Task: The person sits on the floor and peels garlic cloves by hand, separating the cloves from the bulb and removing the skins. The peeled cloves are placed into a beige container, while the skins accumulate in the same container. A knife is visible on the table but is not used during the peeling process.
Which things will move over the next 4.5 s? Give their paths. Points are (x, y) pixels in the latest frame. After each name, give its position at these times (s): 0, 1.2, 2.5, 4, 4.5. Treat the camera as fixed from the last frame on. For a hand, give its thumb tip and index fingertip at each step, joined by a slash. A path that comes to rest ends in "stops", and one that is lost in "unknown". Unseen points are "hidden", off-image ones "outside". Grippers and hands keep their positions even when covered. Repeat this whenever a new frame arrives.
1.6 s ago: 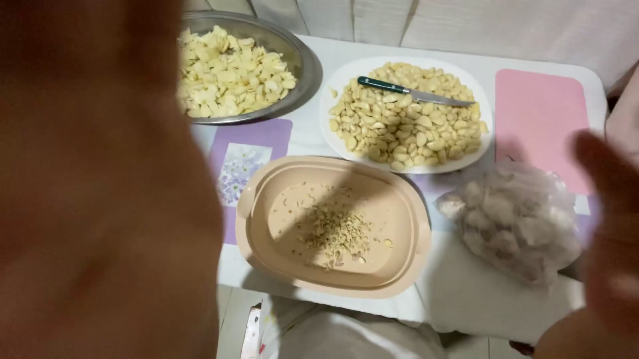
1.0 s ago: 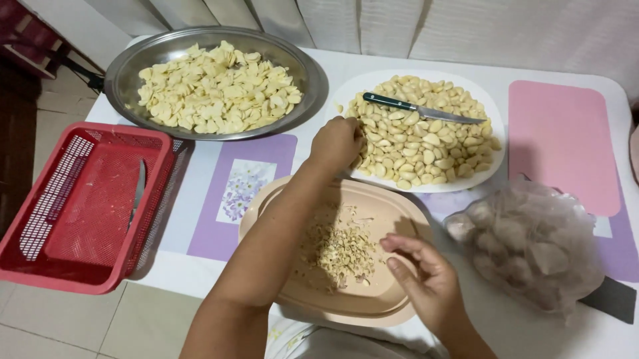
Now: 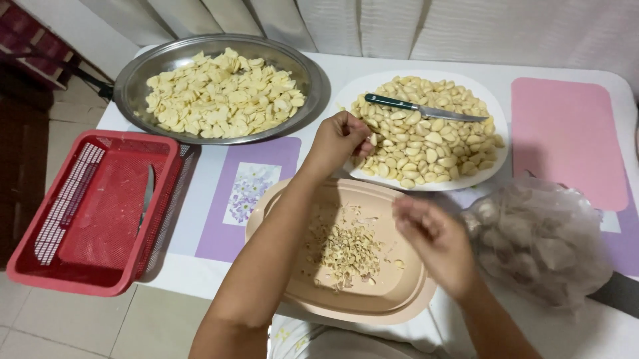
clear plastic bag of garlic bulbs: (534, 242) (534, 242) (503, 245) (514, 241) (497, 220)
left hand: (367, 132)/(366, 133) (327, 215)/(333, 209) (329, 146)/(338, 140) (505, 253)/(497, 219) (504, 232)/(502, 231)
right hand: (402, 224)/(401, 203) (406, 161)/(406, 135) (542, 233)/(548, 228) (541, 230)/(538, 236) (511, 253)/(512, 242)

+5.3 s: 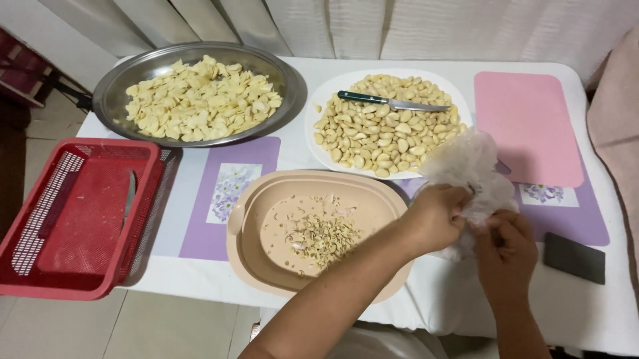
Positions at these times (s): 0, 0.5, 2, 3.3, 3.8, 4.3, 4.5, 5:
large white garlic bulb: hidden hidden hidden hidden hidden (374, 192) (372, 198) (317, 204)
small pinkish garlic bulb: hidden hidden hidden hidden hidden (395, 224) (380, 229) (320, 225)
left hand: (453, 215)/(456, 212) (456, 198)/(469, 192) (461, 236)/(471, 210) (299, 207)/(305, 191) (357, 254)/(346, 200) (242, 215)/(246, 192) (268, 225)/(278, 201) (290, 227)/(293, 211)
right hand: (479, 224)/(482, 228) (488, 228)/(482, 244) (481, 233)/(484, 206) (470, 203)/(474, 208) (366, 205)/(349, 193) (384, 203)/(370, 173) (367, 220)/(366, 181) (302, 237)/(301, 195)

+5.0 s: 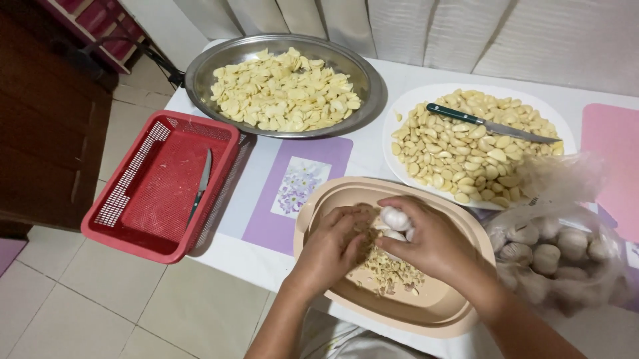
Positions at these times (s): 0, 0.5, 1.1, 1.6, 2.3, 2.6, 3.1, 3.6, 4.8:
green-handled knife: (488, 124) (488, 124) (488, 124) (472, 113) (400, 263) (389, 263) (404, 247) (410, 269) (377, 289)
large white garlic bulb: (396, 217) (381, 210) (441, 257) (455, 249) (436, 225) (431, 228) (428, 225) (433, 230) (419, 245)
small pinkish garlic bulb: (392, 238) (372, 237) (394, 228) stops
left hand: (367, 236)/(370, 219) (363, 244)/(364, 213) (464, 145)/(479, 136) (456, 131)/(472, 120) (372, 292)/(399, 258) (368, 296)/(391, 255) (376, 291)/(398, 244) (404, 283)/(410, 261) (396, 266)/(405, 235)
right hand: (376, 249)/(379, 204) (374, 229)/(371, 200) (447, 258)/(438, 239) (455, 255)/(454, 232) (453, 207)/(427, 201) (443, 216)/(425, 211) (444, 214)/(425, 208) (433, 223)/(424, 214) (432, 221)/(409, 225)

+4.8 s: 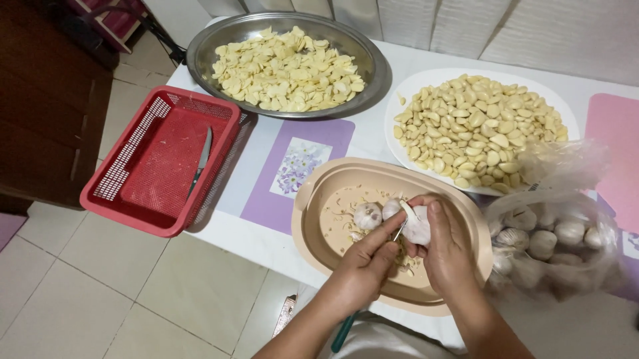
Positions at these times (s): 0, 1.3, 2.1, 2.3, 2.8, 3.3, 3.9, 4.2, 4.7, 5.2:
green-handled knife: (374, 267) (378, 273) (348, 270) (343, 249) (366, 241) (382, 249) (383, 248) (379, 249) (389, 250) (349, 247)
large white garlic bulb: (417, 225) (418, 227) (406, 237) (412, 238) (419, 232) (412, 238) (416, 234) stops
left hand: (394, 246)/(404, 215) (396, 241)/(405, 210) (379, 236)/(395, 213) (367, 219)/(383, 196) (366, 253)/(399, 228) (384, 259)/(403, 223) (383, 262)/(405, 225) (383, 261)/(402, 221) (400, 252)/(410, 213) (361, 242)/(364, 207)
right hand: (432, 201)/(409, 206) (443, 211)/(417, 205) (417, 219)/(405, 221) (425, 222)/(410, 223) (435, 224)/(423, 211) (422, 227)/(402, 212) (421, 219)/(401, 210) (420, 215)/(397, 213) (430, 216)/(407, 208) (439, 218)/(411, 215)

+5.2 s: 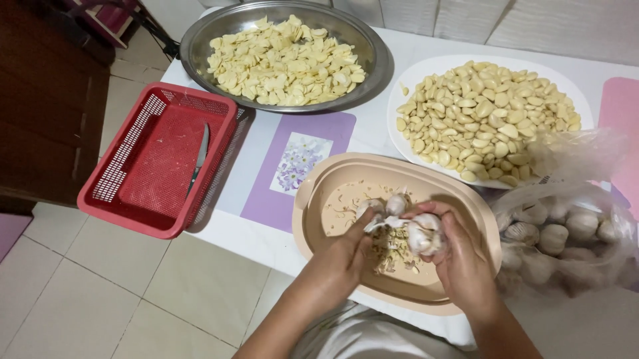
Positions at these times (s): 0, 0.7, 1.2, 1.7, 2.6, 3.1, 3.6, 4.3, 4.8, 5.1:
green-handled knife: (354, 249) (393, 259) (390, 258) (356, 255) (388, 257) (389, 256) (370, 261) (369, 286) (379, 260) (334, 235)
large white garlic bulb: (424, 234) (429, 245) (424, 250) (421, 237) (424, 236) (421, 238) (419, 236) (428, 241) (432, 250) (426, 238)
left hand: (367, 244)/(369, 205) (386, 269)/(415, 232) (390, 266)/(424, 230) (378, 229)/(388, 193) (386, 270)/(406, 221) (391, 267)/(405, 221) (387, 252)/(398, 215) (395, 261)/(412, 227) (392, 256)/(420, 222) (354, 235)/(357, 189)
right hand: (449, 217)/(419, 214) (448, 219)/(408, 221) (435, 221)/(399, 216) (435, 239)/(418, 214) (423, 246)/(420, 214) (422, 248)/(418, 216) (429, 243)/(414, 214) (425, 249)/(424, 227) (421, 245)/(423, 221) (441, 242)/(426, 213)

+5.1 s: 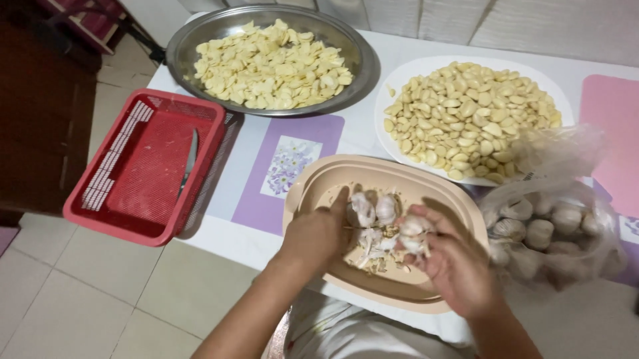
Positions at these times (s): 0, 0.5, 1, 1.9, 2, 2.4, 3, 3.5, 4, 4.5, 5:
large white garlic bulb: (414, 234) (418, 223) (414, 223) (429, 222) (428, 220) (416, 227) (417, 237) (403, 232) (428, 217) (414, 227) (403, 246)
left hand: (343, 234)/(346, 188) (350, 216)/(352, 204) (410, 237)/(413, 196) (371, 222)/(385, 223) (385, 244)/(394, 239) (413, 245)/(416, 214) (405, 263)/(406, 234) (381, 239)/(397, 224) (382, 251)/(397, 239) (408, 245)/(410, 221) (393, 254)/(394, 232)
right hand: (428, 238)/(413, 209) (425, 233)/(421, 203) (409, 224)/(409, 213) (446, 220)/(438, 202) (443, 222)/(437, 202) (418, 233)/(420, 214) (404, 254)/(412, 232) (409, 240)/(409, 222) (442, 222)/(443, 201) (417, 231)/(418, 220) (403, 245)/(401, 239)

